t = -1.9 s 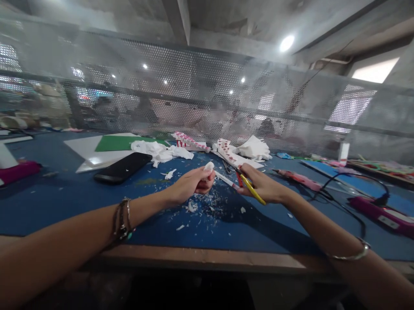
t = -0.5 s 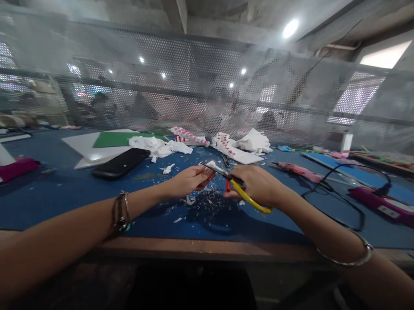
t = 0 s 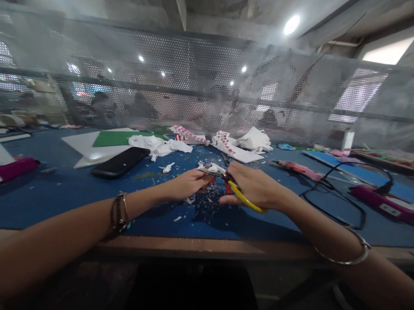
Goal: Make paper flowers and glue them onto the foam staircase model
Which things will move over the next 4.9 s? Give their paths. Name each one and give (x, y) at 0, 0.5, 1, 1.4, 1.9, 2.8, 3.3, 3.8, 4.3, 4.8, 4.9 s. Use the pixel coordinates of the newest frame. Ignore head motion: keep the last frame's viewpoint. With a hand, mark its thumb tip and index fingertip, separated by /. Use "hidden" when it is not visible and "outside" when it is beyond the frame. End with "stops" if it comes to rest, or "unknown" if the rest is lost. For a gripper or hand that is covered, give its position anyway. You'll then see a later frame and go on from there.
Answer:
scissors with yellow and red handles: (233, 185) (232, 184) (229, 184) (228, 185) (228, 185) (234, 156) (211, 153) stops
small white paper flower: (212, 170) (213, 169) (212, 171) (211, 171) (211, 171) (185, 164) (189, 145) (195, 148) (202, 152) (210, 156) (210, 159)
left hand: (213, 177)/(208, 187) (213, 180)/(208, 187) (212, 179)/(208, 187) (209, 178)/(206, 187) (209, 178)/(206, 188) (182, 168)/(182, 172) (182, 160)/(190, 154) (194, 144)/(197, 148) (199, 142)/(198, 144) (211, 161)/(210, 160) (211, 164)/(209, 162)
right hand: (216, 196)/(228, 181) (213, 189)/(231, 184) (212, 194)/(228, 181) (211, 185)/(229, 185) (211, 186)/(231, 189) (232, 156)/(240, 158) (210, 154)/(212, 154) (229, 151)/(232, 157) (236, 154)/(238, 160) (212, 161)/(209, 153) (211, 162)/(208, 158)

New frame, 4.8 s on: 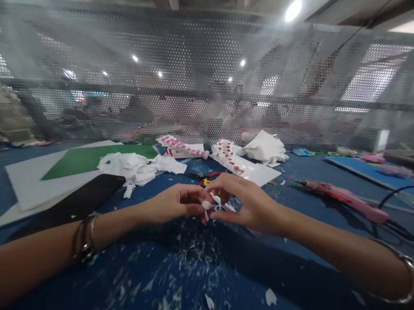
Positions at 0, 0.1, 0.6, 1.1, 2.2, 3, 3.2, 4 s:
small white paper flower: (207, 205) (207, 210) (207, 220) (205, 222) (204, 219) (206, 223) (208, 220) (208, 217)
left hand: (210, 215)/(208, 209) (210, 222)/(207, 215) (209, 230)/(209, 224) (207, 228)/(205, 229) (206, 227)/(206, 224) (208, 236)/(209, 228) (211, 233)/(208, 228) (212, 223)/(209, 225)
right hand: (212, 215)/(205, 198) (210, 220)/(203, 210) (209, 224)/(204, 223) (205, 232)/(199, 223) (204, 232)/(196, 211) (206, 233)/(201, 227) (206, 229)/(204, 220) (211, 211)/(208, 215)

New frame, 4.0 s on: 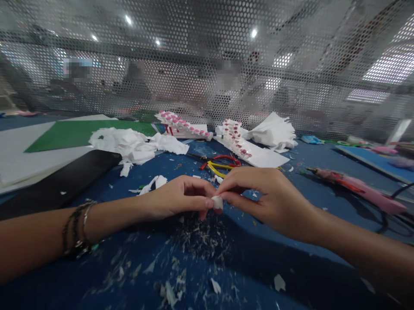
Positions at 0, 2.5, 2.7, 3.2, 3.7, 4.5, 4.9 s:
small white paper flower: (217, 202) (213, 208) (212, 207) (219, 195) (225, 209) stops
pink hot glue gun: (357, 187) (345, 164) (335, 155) (300, 166) (280, 179) stops
left hand: (223, 209)/(218, 210) (212, 212)/(217, 204) (212, 212)/(213, 211) (222, 199)/(221, 185) (225, 214)/(226, 193) (225, 214)/(223, 196) (225, 213)/(219, 197)
right hand: (222, 195)/(217, 200) (348, 172)/(367, 187) (341, 168)/(358, 180) (304, 188)/(309, 186) (287, 208)/(293, 190) (287, 207)/(290, 188) (288, 206)/(292, 185)

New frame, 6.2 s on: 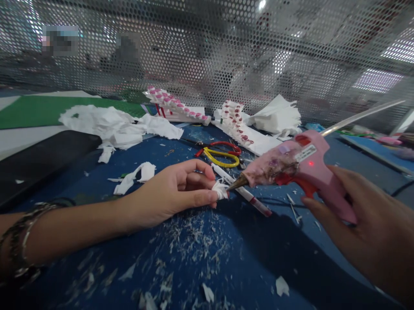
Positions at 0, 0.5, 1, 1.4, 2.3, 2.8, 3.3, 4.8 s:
small white paper flower: (221, 190) (221, 193) (222, 198) (220, 194) (217, 187) (211, 177) (188, 170) (187, 170)
pink hot glue gun: (299, 162) (300, 161) (301, 161) (302, 161) (331, 145) (323, 166) stops
left hand: (219, 195)/(212, 182) (221, 198)/(214, 186) (221, 203)/(213, 190) (221, 199)/(213, 188) (219, 192)/(211, 185) (214, 182)/(214, 172) (190, 173)/(189, 168) (190, 172)/(188, 169)
right hand: (308, 202)/(313, 175) (309, 202)/(312, 173) (311, 200)/(315, 174) (311, 199)/(314, 173) (331, 163)/(360, 174) (324, 173)/(335, 182) (248, 188)/(240, 175) (215, 197)/(206, 201)

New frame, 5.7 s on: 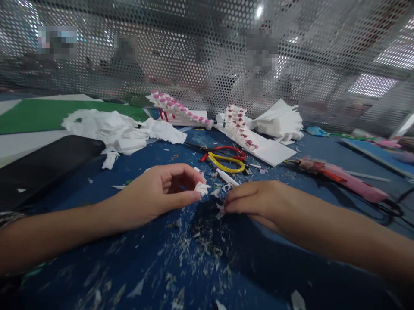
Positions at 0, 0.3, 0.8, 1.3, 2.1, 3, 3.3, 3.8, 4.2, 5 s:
small white paper scrap: (221, 211) (220, 213) (235, 208) (255, 200) (239, 181) (214, 194) (212, 195) (211, 193) stops
left hand: (203, 191)/(201, 186) (204, 190)/(202, 184) (201, 187)/(200, 180) (201, 187)/(199, 179) (203, 195)/(203, 187) (207, 202)/(204, 192) (206, 197)/(203, 188) (203, 188)/(197, 182) stops
right hand: (238, 217)/(224, 231) (229, 209)/(218, 216) (242, 203)/(236, 211) (254, 194)/(251, 201) (238, 175)/(232, 177) (219, 188)/(213, 192) (219, 191)/(208, 195) (218, 189)/(207, 193) (215, 187)/(209, 186) (213, 190)/(207, 193)

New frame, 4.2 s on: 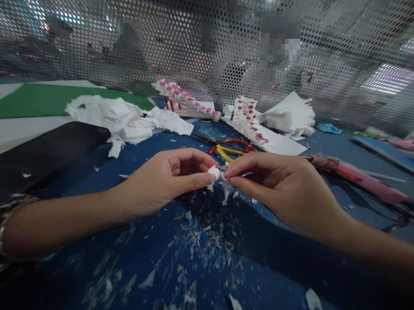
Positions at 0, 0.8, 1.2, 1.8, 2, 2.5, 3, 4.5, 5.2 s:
left hand: (217, 177)/(216, 171) (216, 177)/(217, 171) (216, 175)/(216, 169) (218, 177)/(220, 171) (219, 177)/(220, 171) (217, 175)/(218, 171) (215, 169)/(211, 166) (217, 178)/(212, 166) (223, 181)/(222, 162)
right hand: (230, 180)/(223, 179) (227, 184)/(220, 186) (225, 189)/(226, 178) (225, 178)/(223, 177) (229, 177)/(224, 176) (231, 179)/(224, 180) (236, 186)/(228, 191) (235, 179)/(216, 185) (225, 183)/(215, 180)

